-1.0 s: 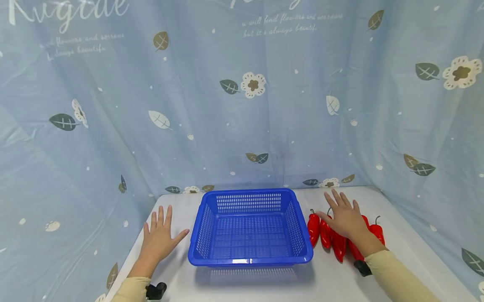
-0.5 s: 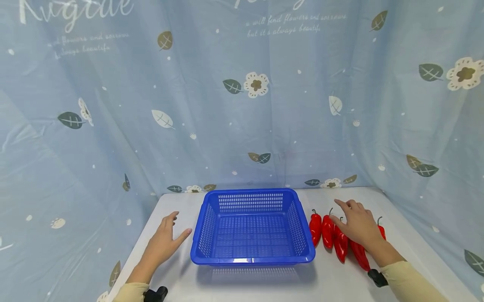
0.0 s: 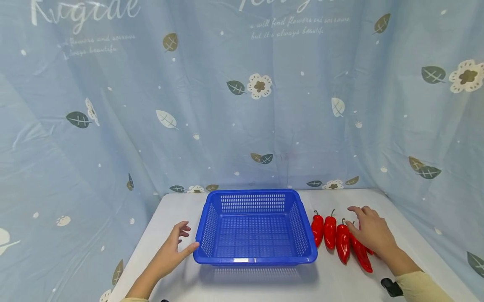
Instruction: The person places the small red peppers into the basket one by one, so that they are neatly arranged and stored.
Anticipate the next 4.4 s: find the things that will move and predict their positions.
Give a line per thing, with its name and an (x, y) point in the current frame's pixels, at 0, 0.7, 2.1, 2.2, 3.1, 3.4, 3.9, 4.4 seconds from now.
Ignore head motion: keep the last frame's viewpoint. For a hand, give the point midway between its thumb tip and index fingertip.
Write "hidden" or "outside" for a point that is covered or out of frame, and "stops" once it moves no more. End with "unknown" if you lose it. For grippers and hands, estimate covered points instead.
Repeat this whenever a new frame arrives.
red pepper with stem: (383, 240) (383, 240) (382, 243) (381, 243) (379, 240) (378, 238) (375, 236) (367, 232)
left hand: (190, 234) (200, 246) (200, 243) stops
right hand: (350, 221) (369, 232) (382, 244) (382, 244) (381, 242) (381, 240) (379, 235) (371, 232)

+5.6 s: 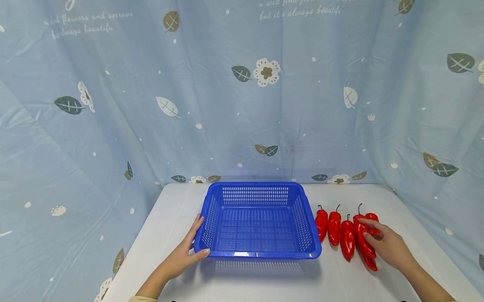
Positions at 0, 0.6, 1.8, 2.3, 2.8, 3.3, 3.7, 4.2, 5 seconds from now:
red pepper with stem: (364, 236) (357, 234) (337, 226) (328, 221) (319, 216) (310, 213) (304, 210) (298, 206) (286, 201)
right hand: (363, 231) (355, 229) (337, 222) (327, 217) (317, 213) (307, 208) (301, 205) (295, 201) (283, 196)

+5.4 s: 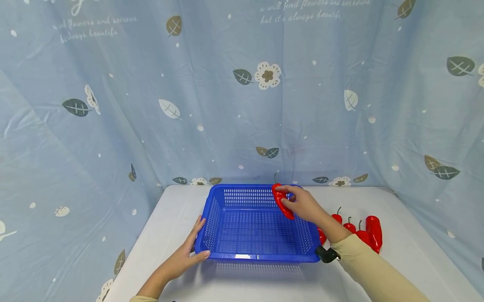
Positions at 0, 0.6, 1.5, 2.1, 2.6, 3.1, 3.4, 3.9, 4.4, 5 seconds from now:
red pepper with stem: (281, 201) (274, 204) (264, 214) (257, 217) (253, 220) (245, 222) (242, 221) (238, 224) (232, 227) (226, 232)
right hand: (278, 197) (269, 200) (258, 211) (251, 216) (245, 218) (238, 220) (235, 219) (231, 222) (226, 225) (226, 227)

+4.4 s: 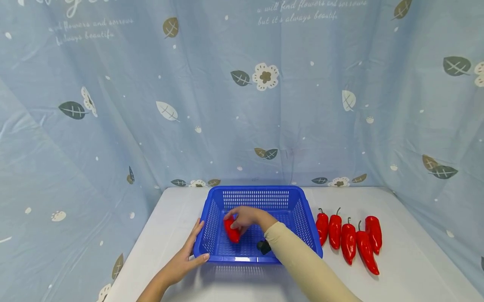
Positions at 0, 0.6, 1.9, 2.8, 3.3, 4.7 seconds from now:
right hand: (225, 227) (225, 230) (231, 228) (239, 224) (246, 221) (270, 213)

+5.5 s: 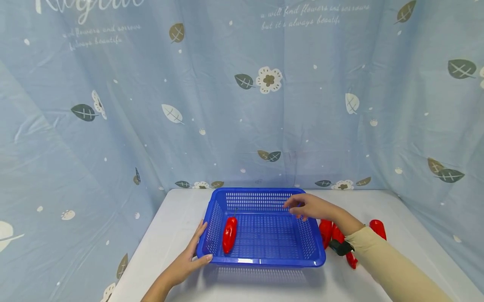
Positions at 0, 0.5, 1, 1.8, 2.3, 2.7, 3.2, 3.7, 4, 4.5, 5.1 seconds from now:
stemless red pepper: (378, 231) (378, 231) (378, 231) (378, 231) (378, 231) (378, 231) (378, 231) (378, 231) (378, 231) (378, 231) (368, 238)
right hand: (286, 211) (296, 211) (308, 211) (322, 218) (334, 221) (343, 223) (353, 225) (364, 228) (371, 230) (382, 234) (379, 237)

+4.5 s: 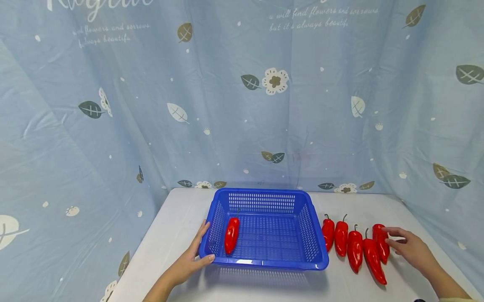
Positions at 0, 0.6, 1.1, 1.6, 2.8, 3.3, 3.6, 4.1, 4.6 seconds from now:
stemless red pepper: (381, 242) (382, 242) (382, 254) (383, 261) (375, 249) (360, 247) (352, 245) (347, 248) (339, 248)
right hand: (386, 239) (382, 242) (389, 256) (394, 264) (387, 253) (377, 250) (370, 250) (359, 250) (353, 248)

